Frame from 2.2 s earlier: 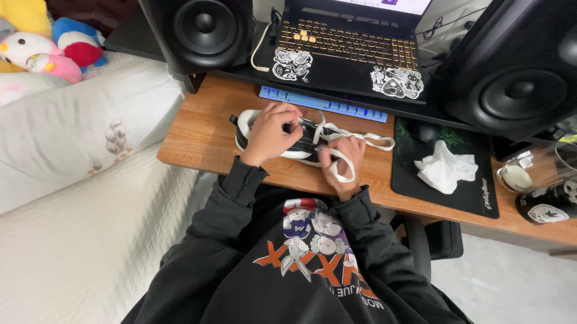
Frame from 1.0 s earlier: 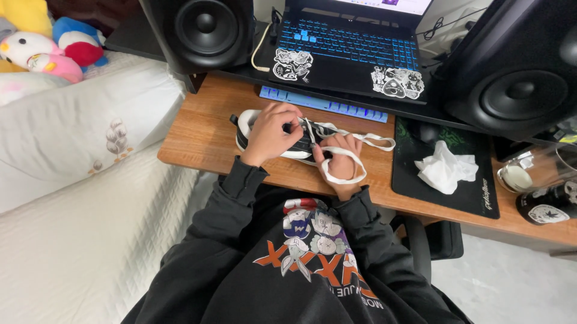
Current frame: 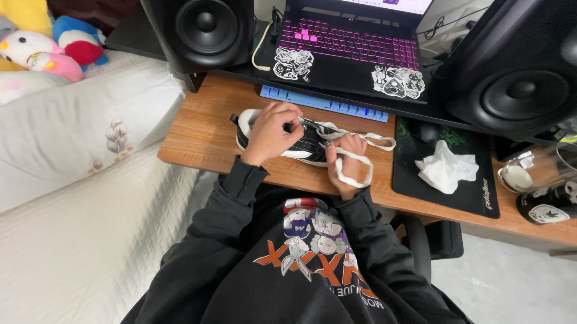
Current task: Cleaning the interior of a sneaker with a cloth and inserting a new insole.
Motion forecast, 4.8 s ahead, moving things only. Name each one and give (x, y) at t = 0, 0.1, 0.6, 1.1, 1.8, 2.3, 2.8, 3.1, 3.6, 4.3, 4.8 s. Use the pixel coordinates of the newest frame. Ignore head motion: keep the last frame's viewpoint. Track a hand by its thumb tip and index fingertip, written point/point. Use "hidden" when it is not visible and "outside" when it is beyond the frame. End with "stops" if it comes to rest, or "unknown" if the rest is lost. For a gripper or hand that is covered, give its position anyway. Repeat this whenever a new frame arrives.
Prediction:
white shoelace: (346, 150) (348, 150) (366, 156) (371, 159) (382, 162) (381, 162) (359, 151) (367, 152) (365, 159) (362, 154) (381, 157)
right hand: (330, 143)/(333, 152) (336, 143)/(336, 150) (395, 165)/(395, 178) (405, 133)/(405, 130) (325, 144)/(325, 142) (326, 132)/(329, 132) (372, 120)/(369, 115) (409, 112)/(409, 110) (336, 129)/(333, 115) (374, 121)/(370, 116) (325, 129)/(322, 122)

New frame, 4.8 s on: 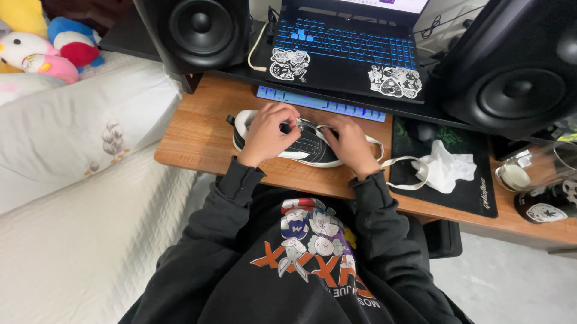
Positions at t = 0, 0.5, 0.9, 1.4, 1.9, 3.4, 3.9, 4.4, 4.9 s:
white shoelace: (379, 157) (354, 153) (355, 157) (352, 155) (381, 159) (365, 155) (366, 156) (379, 151) (379, 151)
white cleaning cloth: (444, 167) (444, 167) (444, 167) (444, 167) (444, 167) (444, 167) (444, 167) (444, 166) (439, 132)
left hand: (297, 129)/(288, 130) (297, 130)/(287, 131) (298, 129)/(288, 131) (298, 129)/(288, 131) (298, 130)/(288, 131) (297, 130)/(288, 131) (297, 130)/(288, 130) (290, 124)/(285, 117) (287, 124)/(280, 132)
right hand: (323, 130)/(320, 123) (351, 123)/(350, 119) (337, 132)/(337, 114) (348, 121)/(345, 118) (324, 130)/(322, 125) (363, 118)/(359, 113) (387, 140)/(383, 132) (429, 175)/(433, 156) (440, 146)/(452, 123)

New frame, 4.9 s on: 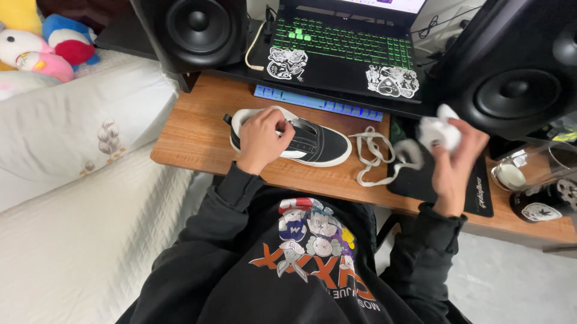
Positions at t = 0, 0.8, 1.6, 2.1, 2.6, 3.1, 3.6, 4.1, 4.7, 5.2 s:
black and white sneaker: (292, 140) (289, 138) (286, 138) (280, 134) (285, 137) (286, 137) (280, 135) (287, 133) (290, 132) (278, 135)
white cleaning cloth: (438, 131) (368, 186) (322, 132) (293, 143) (270, 134) (271, 131) (289, 140) (263, 150) (254, 147) (289, 141)
left hand: (286, 123)/(279, 130) (282, 125)/(274, 124) (285, 132)/(276, 122) (270, 122)/(264, 132) (257, 131)/(258, 130) (254, 130)/(257, 128) (260, 138)/(262, 137) (259, 147)/(265, 135) stops
right hand: (438, 146)/(450, 123) (361, 169)/(364, 150) (320, 153)/(345, 118) (298, 152)/(294, 138) (273, 141)/(271, 126) (278, 137)/(277, 120) (299, 144)/(293, 134) (280, 147)/(261, 141) (271, 145)/(252, 140) (311, 147)/(293, 132)

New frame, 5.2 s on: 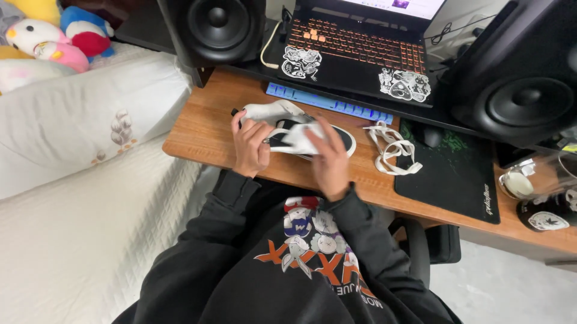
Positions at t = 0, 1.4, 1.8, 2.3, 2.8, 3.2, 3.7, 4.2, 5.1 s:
black and white sneaker: (288, 133) (296, 136) (296, 137) (296, 135) (294, 136) (295, 136) (294, 136) (295, 137) (294, 147)
white cleaning cloth: (302, 138) (322, 115) (314, 118) (297, 111) (306, 116) (298, 117) (320, 120) (318, 99) (293, 111)
left hand: (266, 141)/(274, 134) (292, 139)/(276, 139) (291, 130)/(281, 100) (283, 120)/(278, 106) (284, 119)/(289, 110) (284, 114)/(280, 120) (274, 112)/(274, 119) (272, 110)/(277, 118) (273, 123)/(277, 125)
right hand: (321, 146)/(304, 130) (334, 118)/(330, 107) (320, 127)/(321, 123) (305, 117)/(297, 109) (312, 128)/(313, 119) (305, 121)/(302, 120) (327, 128)/(325, 125) (325, 102)/(319, 94) (306, 113)/(296, 102)

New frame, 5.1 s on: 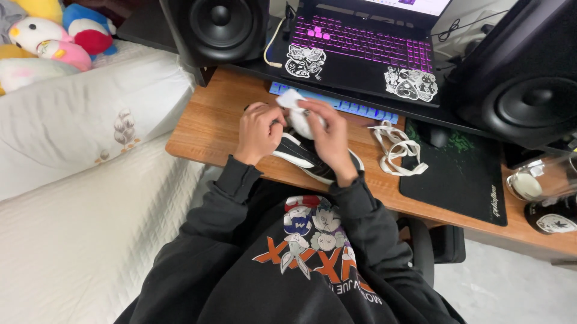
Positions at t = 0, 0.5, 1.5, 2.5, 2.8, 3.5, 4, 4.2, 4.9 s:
black and white sneaker: (298, 148) (300, 147) (300, 146) (301, 147) (301, 147) (301, 146) (304, 143) stops
white cleaning cloth: (297, 112) (295, 121) (299, 126) (305, 128) (333, 141) (317, 146) (293, 141) (307, 148) (341, 117)
left hand: (276, 123)/(280, 125) (278, 122)/(282, 125) (278, 120)/(279, 127) (276, 120)/(280, 128) (275, 120)/(281, 128) (278, 120)/(283, 128) (277, 119)/(285, 127) (278, 119)/(284, 126) (302, 126)/(283, 139)
right hand: (310, 114)/(299, 102) (301, 125)/(295, 117) (309, 130)/(300, 125) (320, 141)/(309, 133) (341, 158)/(330, 147) (322, 167)/(311, 151) (306, 161)/(294, 150) (317, 169)/(304, 159) (341, 135)/(342, 111)

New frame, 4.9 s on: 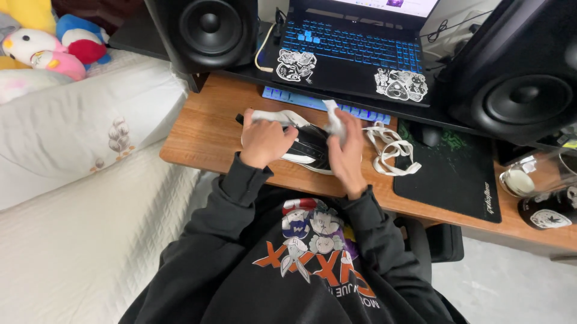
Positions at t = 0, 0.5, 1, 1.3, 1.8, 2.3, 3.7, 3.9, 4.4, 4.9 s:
white cleaning cloth: (334, 118) (329, 121) (329, 119) (330, 118) (329, 116) (323, 118) (297, 127) (283, 165) (328, 125) (276, 161)
left hand: (295, 128)/(277, 142) (302, 137)/(291, 127) (311, 140)/(286, 117) (310, 146)/(281, 114) (306, 150)/(296, 108) (307, 150)/(304, 103) (310, 147)/(305, 117) (284, 148)/(304, 104) (313, 147)/(307, 101) (307, 145)/(307, 100)
right hand: (335, 136)/(334, 113) (328, 139)/(334, 112) (329, 127)/(331, 111) (333, 122)/(333, 110) (330, 122)/(328, 110) (328, 129)/(323, 111) (307, 134)/(300, 123) (292, 169)/(283, 160) (333, 138)/(328, 118) (283, 182)/(267, 177)

